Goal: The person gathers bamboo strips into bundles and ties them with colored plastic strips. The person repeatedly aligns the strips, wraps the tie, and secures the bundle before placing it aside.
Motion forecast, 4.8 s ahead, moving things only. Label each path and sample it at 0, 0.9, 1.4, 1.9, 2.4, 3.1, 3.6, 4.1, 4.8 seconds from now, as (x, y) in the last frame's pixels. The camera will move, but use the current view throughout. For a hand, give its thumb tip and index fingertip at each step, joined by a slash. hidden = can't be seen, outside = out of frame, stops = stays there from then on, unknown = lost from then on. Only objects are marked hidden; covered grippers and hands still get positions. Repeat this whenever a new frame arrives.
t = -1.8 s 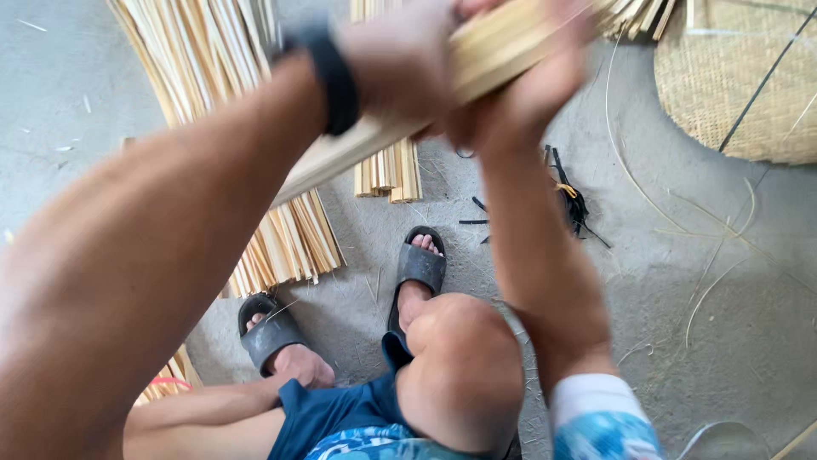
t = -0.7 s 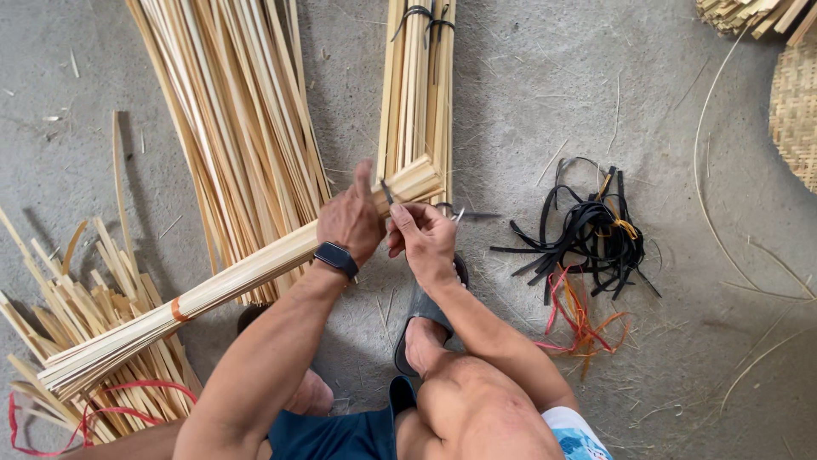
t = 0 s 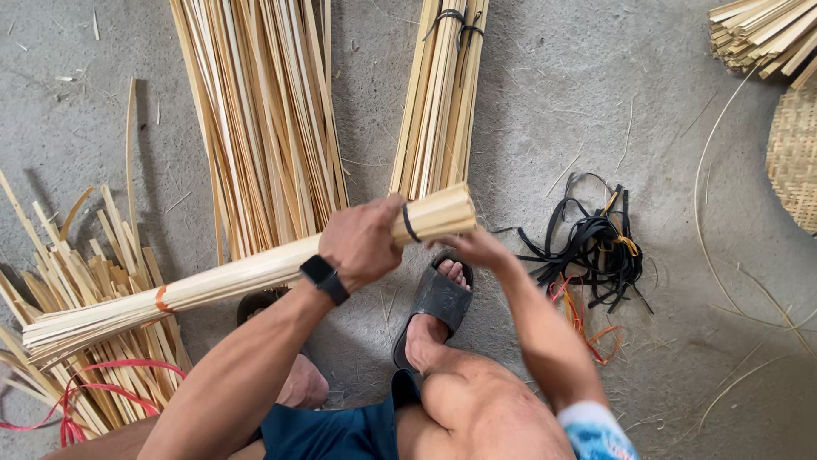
bamboo bundle with orange tie: (253, 273) (255, 282) (260, 296) (258, 274) (247, 254) (258, 301) (250, 254) (264, 292) (265, 280)
black tie strip: (410, 224) (404, 243) (425, 256) (416, 230) (416, 200) (434, 268) (415, 199) (426, 253) (430, 234)
left hand: (386, 234)/(395, 214) (407, 240)/(407, 211) (422, 289)/(406, 256) (412, 257)/(413, 229) (425, 214)/(414, 167) (440, 301)/(423, 264) (430, 211)/(420, 162) (432, 282)/(406, 228) (436, 263)/(425, 207)
right hand: (423, 235)/(414, 228) (438, 240)/(434, 238) (424, 194)/(421, 203) (426, 197)/(415, 203) (466, 300)/(460, 300) (440, 153)/(435, 169) (461, 293)/(456, 288) (451, 208)/(447, 215) (437, 266)/(448, 271)

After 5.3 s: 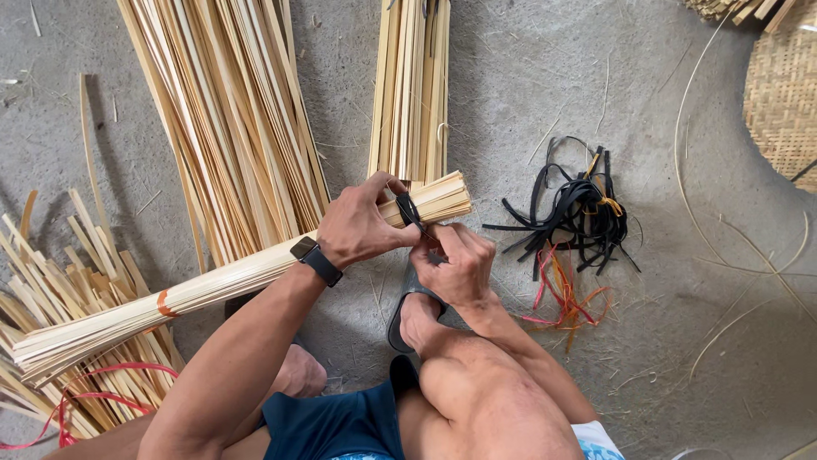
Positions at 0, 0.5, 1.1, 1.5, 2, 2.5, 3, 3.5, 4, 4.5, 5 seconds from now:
bamboo bundle with orange tie: (245, 275) (244, 274) (509, 128) (516, 101) (520, 158) (532, 150) (563, 185) (587, 146) (636, 89) (225, 299) hidden
left hand: (416, 233)/(397, 192) (412, 216)/(403, 192) (308, 284)/(326, 235) (411, 218)/(415, 175) (417, 220)/(413, 181) (419, 224)/(412, 190) (420, 223)/(411, 191) (422, 222)/(414, 190) (413, 228)/(412, 193) unknown
right hand: (426, 238)/(430, 234) (382, 268)/(388, 253) unknown

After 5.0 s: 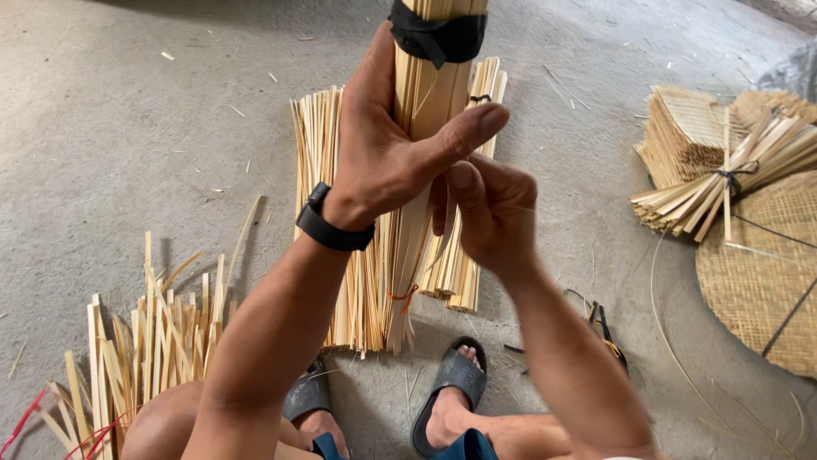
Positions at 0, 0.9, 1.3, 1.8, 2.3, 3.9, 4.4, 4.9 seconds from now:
bamboo bundle with orange tie: (419, 185) (400, 173) (417, 164) (423, 169) (437, 179) (374, 181) (253, 354) (253, 354)
black tie strip: (438, 36) (406, 42) (425, 41) (438, 44) (458, 52) hidden hidden hidden
left hand: (488, 120)/(453, 36) (442, 108)/(423, 52) (463, 95)/(447, 56) (474, 96)/(454, 67) (491, 125)/(468, 56) (399, 145)/(409, 106) (425, 297)/(458, 235) (313, 154)/(339, 167)
right hand: (457, 170)/(434, 195) (419, 171)/(410, 196) (434, 170)/(420, 198) (444, 164)/(432, 196) (465, 157)/(451, 180) unknown

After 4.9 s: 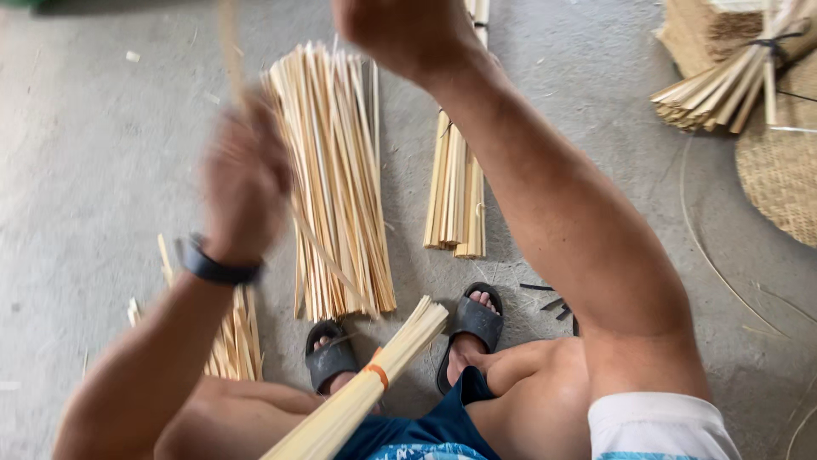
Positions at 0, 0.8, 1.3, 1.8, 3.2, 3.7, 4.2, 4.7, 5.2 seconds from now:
bamboo bundle with orange tie: (319, 428) (298, 437) (335, 160) (469, 155) (502, 158) (463, 188) (452, 206) (453, 202) (458, 155)
single thin bamboo strip: (274, 179) (179, 337) (246, 334) stops
left hand: (236, 131)/(273, 138) (174, 417)/(162, 425) (238, 276)/(208, 220) (449, 247)/(446, 223) (449, 263)/(450, 233) (482, 282)/(475, 260) (472, 279)/(471, 270) (471, 282)/(471, 270) (474, 293)/(473, 284)

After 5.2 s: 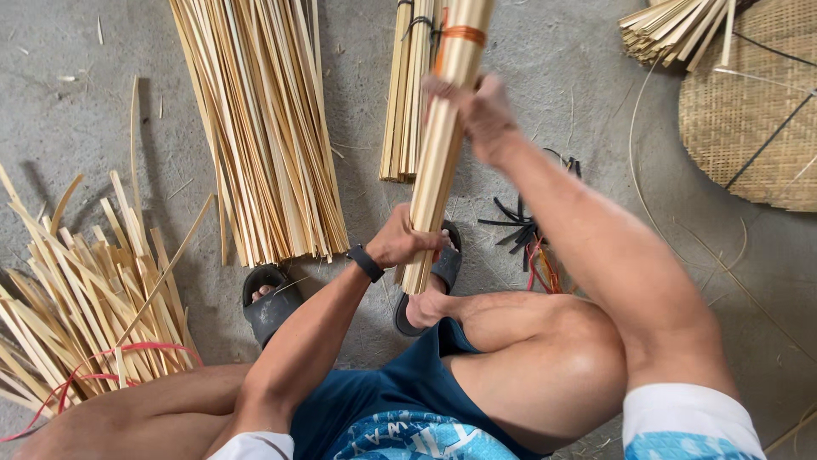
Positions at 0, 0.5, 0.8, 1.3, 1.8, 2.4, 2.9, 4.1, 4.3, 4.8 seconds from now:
bamboo bundle with orange tie: (454, 70) (550, 103) (543, 137) (541, 150) (554, 157) outside (482, 1) (463, 79) (466, 69) (460, 53)
left hand: (446, 241)/(444, 229) (425, 212)/(420, 183) (416, 200)/(412, 173) (429, 203)/(421, 175) (428, 205)/(420, 176) (478, 224)/(472, 196) (393, 214)/(376, 196) (328, 210)/(292, 187) (327, 208)/(252, 189) (293, 187)/(207, 195)
right hand: (422, 82)/(434, 81) (548, 46)/(554, 25) (499, 116)/(525, 76) (521, 110)/(548, 79) (522, 124)/(553, 91) (457, 149)/(473, 128) (453, 95)/(464, 93) (443, 99)/(456, 100) (450, 105)/(471, 97) (406, 130)/(411, 114)

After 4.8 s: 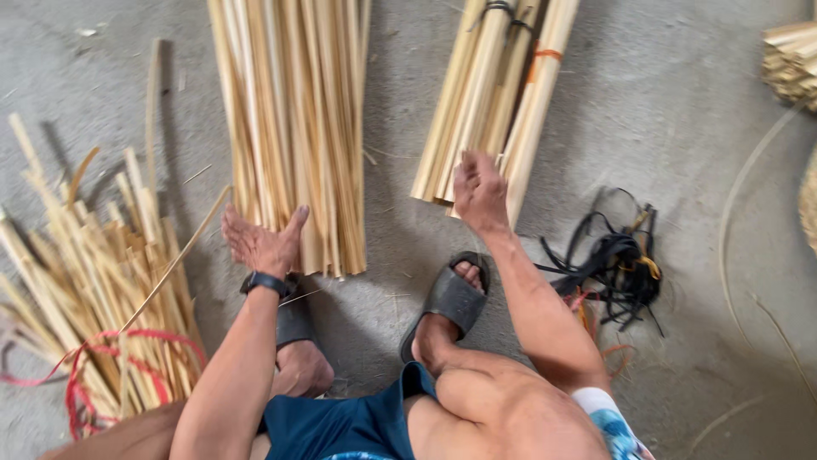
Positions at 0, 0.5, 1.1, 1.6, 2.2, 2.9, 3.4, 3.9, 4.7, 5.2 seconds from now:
large pile of long loose bamboo strips: (294, 109) (303, 96) (312, 97) (306, 105) (296, 99) (273, 109) (273, 109) (273, 110) (276, 94) (248, 70)
untied handful of bamboo strips: hidden hidden hidden hidden (356, 97) (364, 96) (360, 98) (363, 97) (676, 52) (387, 65)
left hand: (312, 200)/(219, 196) (340, 212)/(273, 204) (337, 221)/(330, 206) (310, 214)/(242, 178) (390, 243)/(362, 225) (377, 214)/(346, 205) (392, 235)/(389, 223) (370, 233)/(379, 194) (374, 231)/(368, 172) (424, 163)/(420, 154)
right hand: (451, 159)/(462, 137) (314, 201)/(357, 188) (325, 198)/(330, 187) (353, 199)/(350, 194) (335, 207)/(370, 188) (354, 200)/(358, 195) (352, 206)/(366, 198) (365, 204)/(370, 200) (539, 156)/(548, 147) (386, 307)/(376, 220)

